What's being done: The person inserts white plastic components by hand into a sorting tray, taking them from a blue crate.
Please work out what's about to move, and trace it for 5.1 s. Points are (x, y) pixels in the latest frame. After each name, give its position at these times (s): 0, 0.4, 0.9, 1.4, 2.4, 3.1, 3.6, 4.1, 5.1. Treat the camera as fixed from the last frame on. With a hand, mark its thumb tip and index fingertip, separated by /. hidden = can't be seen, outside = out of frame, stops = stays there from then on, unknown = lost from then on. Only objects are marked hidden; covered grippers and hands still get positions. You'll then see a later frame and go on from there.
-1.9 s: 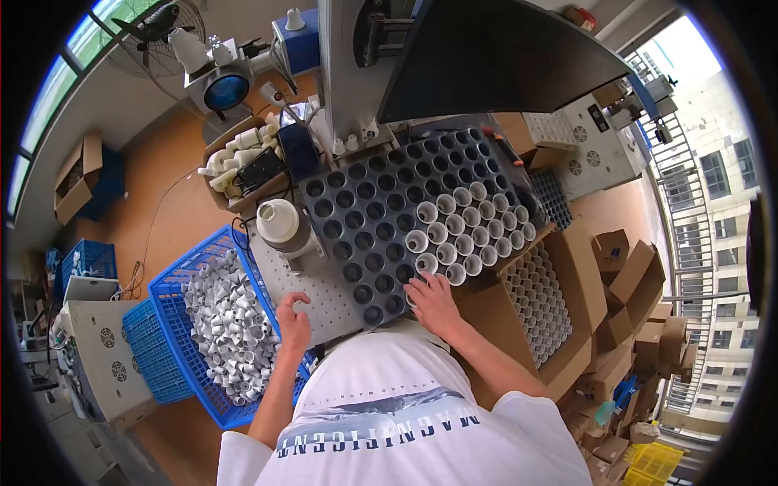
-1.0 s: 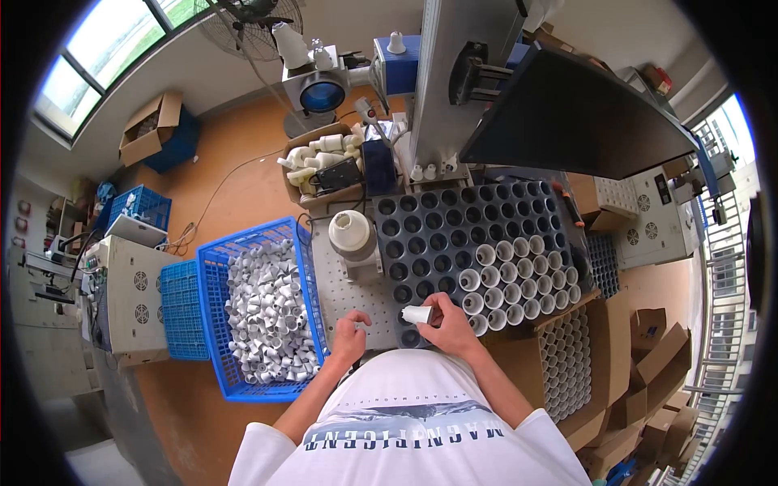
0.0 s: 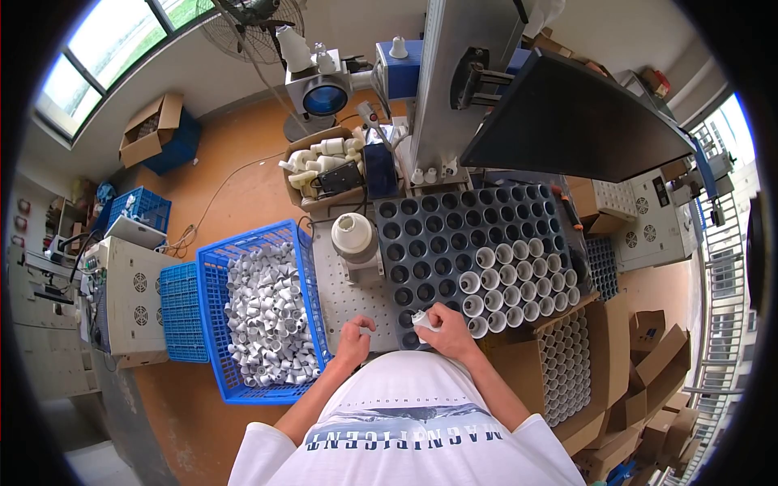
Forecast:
white plastic lamp cup: (424, 321) (426, 318) (410, 246) (349, 229) stops
white plastic lamp cup: (469, 282) (469, 282) (469, 282) (469, 282) (485, 287) (430, 316) (425, 319) (428, 319) (403, 246)
left hand: (361, 338)/(370, 329) (350, 329)/(359, 318) (338, 226)/(354, 221) (245, 330)/(246, 317) (362, 334)/(372, 324) (363, 339)/(372, 331) (360, 339)/(369, 331) (362, 337)/(371, 329) (326, 224)/(344, 221)
right hand: (419, 330)/(437, 326) (423, 328)/(439, 325) (406, 257)/(420, 258) (343, 244)/(360, 242) (492, 287)/(496, 278) (427, 326)/(441, 316) (420, 326)/(439, 324) (423, 325)/(440, 323) (401, 258)/(412, 253)

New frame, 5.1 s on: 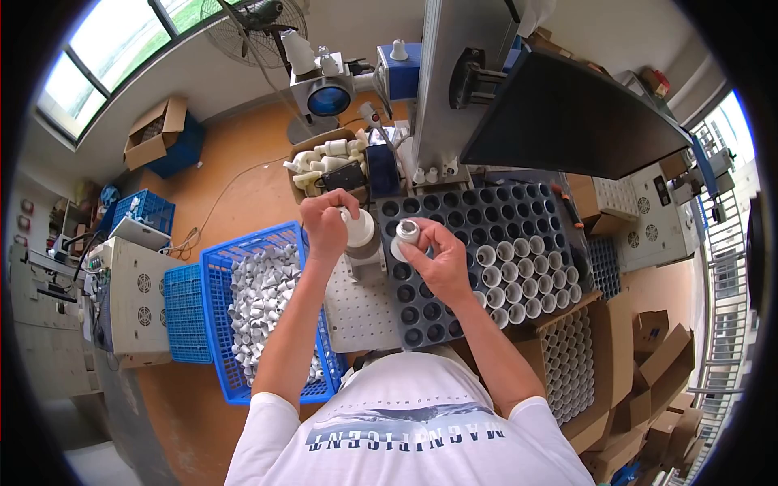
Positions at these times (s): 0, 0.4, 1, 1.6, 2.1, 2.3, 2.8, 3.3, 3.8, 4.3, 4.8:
white plastic lamp cup: (405, 239) (351, 225) (353, 227) (353, 227) (353, 227) (353, 227) (353, 227) (353, 227) (353, 227) (359, 226) hidden
white plastic lamp cup: (476, 301) (476, 301) (475, 301) (459, 304) (424, 313) (423, 314) (433, 316) (434, 318) (439, 317) (412, 241) (353, 225)
left hand: (329, 217)/(347, 214) (238, 321)/(238, 305) (336, 332)/(344, 318) (369, 334)/(377, 322) (369, 342)/(377, 331) (368, 342)/(377, 332) unknown
right hand: (403, 250)/(413, 245) (346, 234)/(364, 235) (464, 310)/(473, 305) (466, 300)/(469, 286) (431, 315)/(433, 303) (427, 323)/(435, 306) (429, 327)/(444, 317) (430, 325)/(448, 321) (436, 321)/(453, 319) (409, 250)/(422, 249) (346, 236)/(364, 237)

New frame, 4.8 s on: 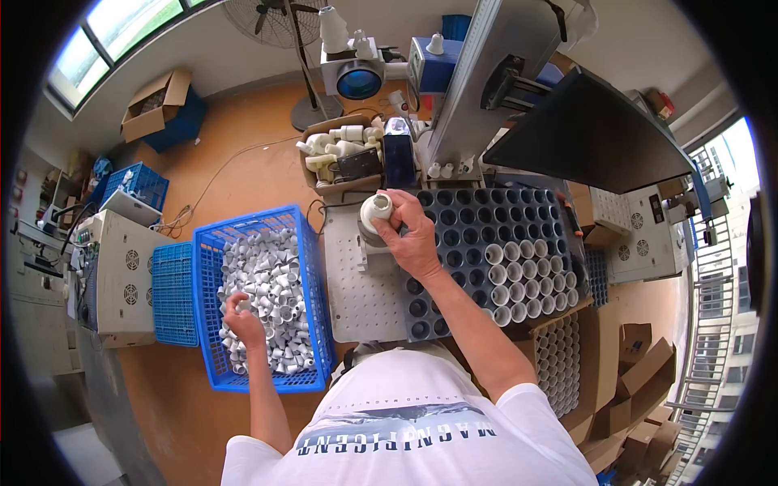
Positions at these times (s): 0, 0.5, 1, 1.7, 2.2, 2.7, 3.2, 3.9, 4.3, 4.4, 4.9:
white plastic lamp cup: (377, 211) (377, 213) (377, 213) (377, 213) (377, 213) (377, 213) (377, 213) (252, 249) hidden hidden hidden
white plastic lamp cup: (489, 318) (488, 318) (485, 312) (450, 310) (451, 315) (451, 312) (459, 311) (378, 214) stops
left hand: (246, 311)/(247, 296) (349, 325)/(359, 312) (378, 324)/(389, 313) (380, 331)/(388, 321) (379, 332)/(387, 322) (379, 330)/(388, 320) (336, 274)/(347, 258) (236, 254)/(243, 242) (321, 324)/(327, 313) (338, 325)/(345, 313) (378, 316)/(387, 307)
right hand: (375, 222)/(394, 225) (475, 325)/(483, 317) (484, 318)/(490, 303) (447, 321)/(459, 311) (445, 321)/(464, 320) (446, 318)/(463, 318) (455, 313)/(470, 315) (379, 221)/(400, 223) (385, 228)/(403, 230) (408, 241)/(423, 241) (491, 262)/(499, 255)

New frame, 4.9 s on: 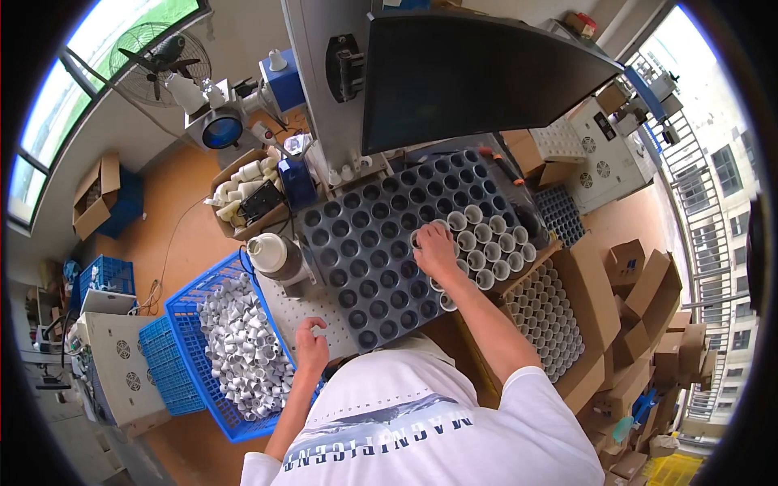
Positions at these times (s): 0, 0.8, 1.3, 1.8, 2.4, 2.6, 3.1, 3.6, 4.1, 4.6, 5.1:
white plastic lamp cup: (266, 252) (266, 252) (266, 252) (266, 252) (266, 252) (266, 252) (236, 257) hidden hidden hidden hidden
white plastic lamp cup: (422, 238) (382, 295) (383, 305) (384, 305) (386, 306) (386, 304) (275, 245) (263, 251) stops
white plastic lamp cup: (430, 259) (430, 259) (430, 259) (430, 259) (430, 259) (430, 259) (430, 259) (430, 259) (430, 260) (412, 282) (392, 296)
left hand: (316, 341)/(322, 330) (322, 347)/(330, 337) (319, 348)/(324, 340) (317, 348)/(322, 339) (307, 343)/(313, 332) (262, 318)/(267, 300) (208, 262)/(223, 257) (251, 360)/(251, 347) (291, 351)/(296, 340) (337, 338)/(342, 327) (346, 343)/(352, 331)
right hand: (415, 250)/(421, 240) (383, 301)/(391, 283) (379, 312)/(389, 299) (379, 311)/(390, 303) (380, 312)/(393, 305) (381, 310)/(395, 305) (269, 258)/(284, 253) (266, 270)/(282, 266) (425, 273)/(430, 261) (415, 285)/(418, 266) (397, 300)/(396, 282)

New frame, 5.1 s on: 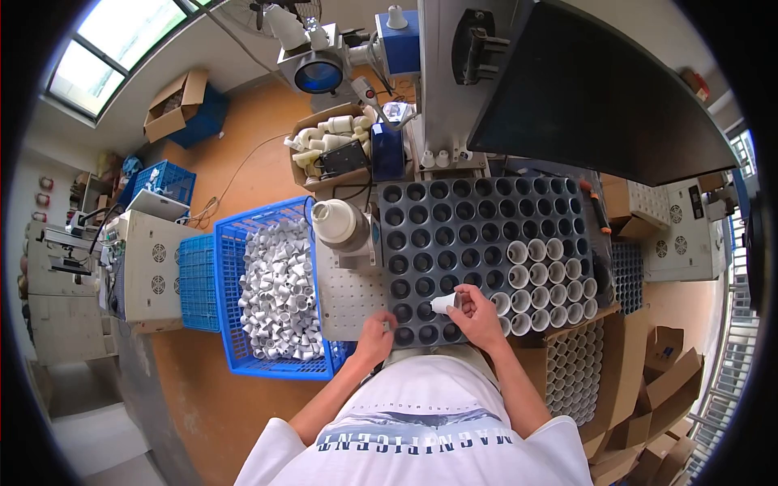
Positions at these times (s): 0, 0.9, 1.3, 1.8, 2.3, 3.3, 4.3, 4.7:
white plastic lamp cup: (333, 220) (333, 220) (333, 220) (333, 220) (244, 224) hidden hidden hidden
white plastic lamp cup: (446, 304) (416, 307) (426, 307) (433, 297) (330, 218) stops
white plastic lamp cup: (502, 326) (502, 326) (502, 326) (502, 326) (502, 326) (496, 325) (453, 296) (448, 298)
white plastic lamp cup: (500, 304) (500, 304) (500, 304) (500, 304) (500, 304) (498, 303) (451, 259) (451, 259)
left hand: (381, 334)/(392, 324) (320, 311)/(332, 299) (284, 279)/(293, 265) (274, 232)/(288, 208) (221, 227)/(234, 220) (352, 313)/(367, 304) (336, 320)/(350, 313) (318, 307)/(331, 296)
right hand: (450, 312)/(456, 293) (408, 319)/(427, 311) (417, 315)/(437, 313) (422, 303)/(443, 303) (323, 232)/(343, 230) (486, 324)/(508, 307) (453, 295)/(471, 280) (438, 309)/(455, 307)

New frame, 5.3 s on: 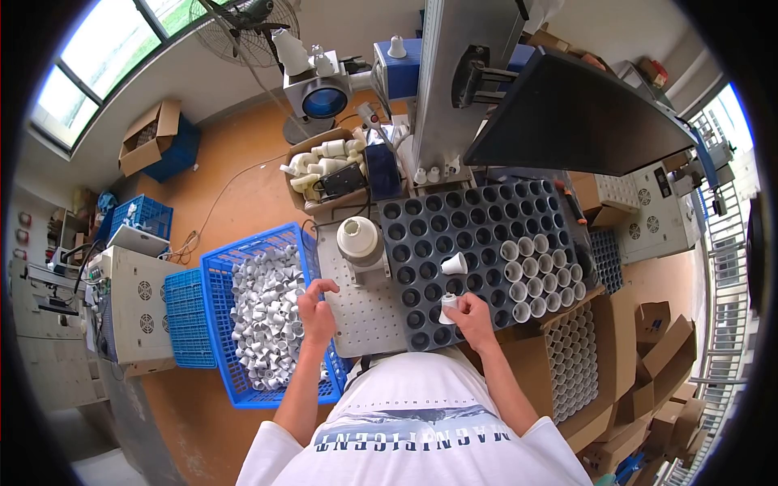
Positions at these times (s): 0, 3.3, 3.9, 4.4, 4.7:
white plastic lamp cup: (449, 309) (354, 235) stops
white plastic lamp cup: (455, 264) hidden hidden (441, 296) (452, 282)

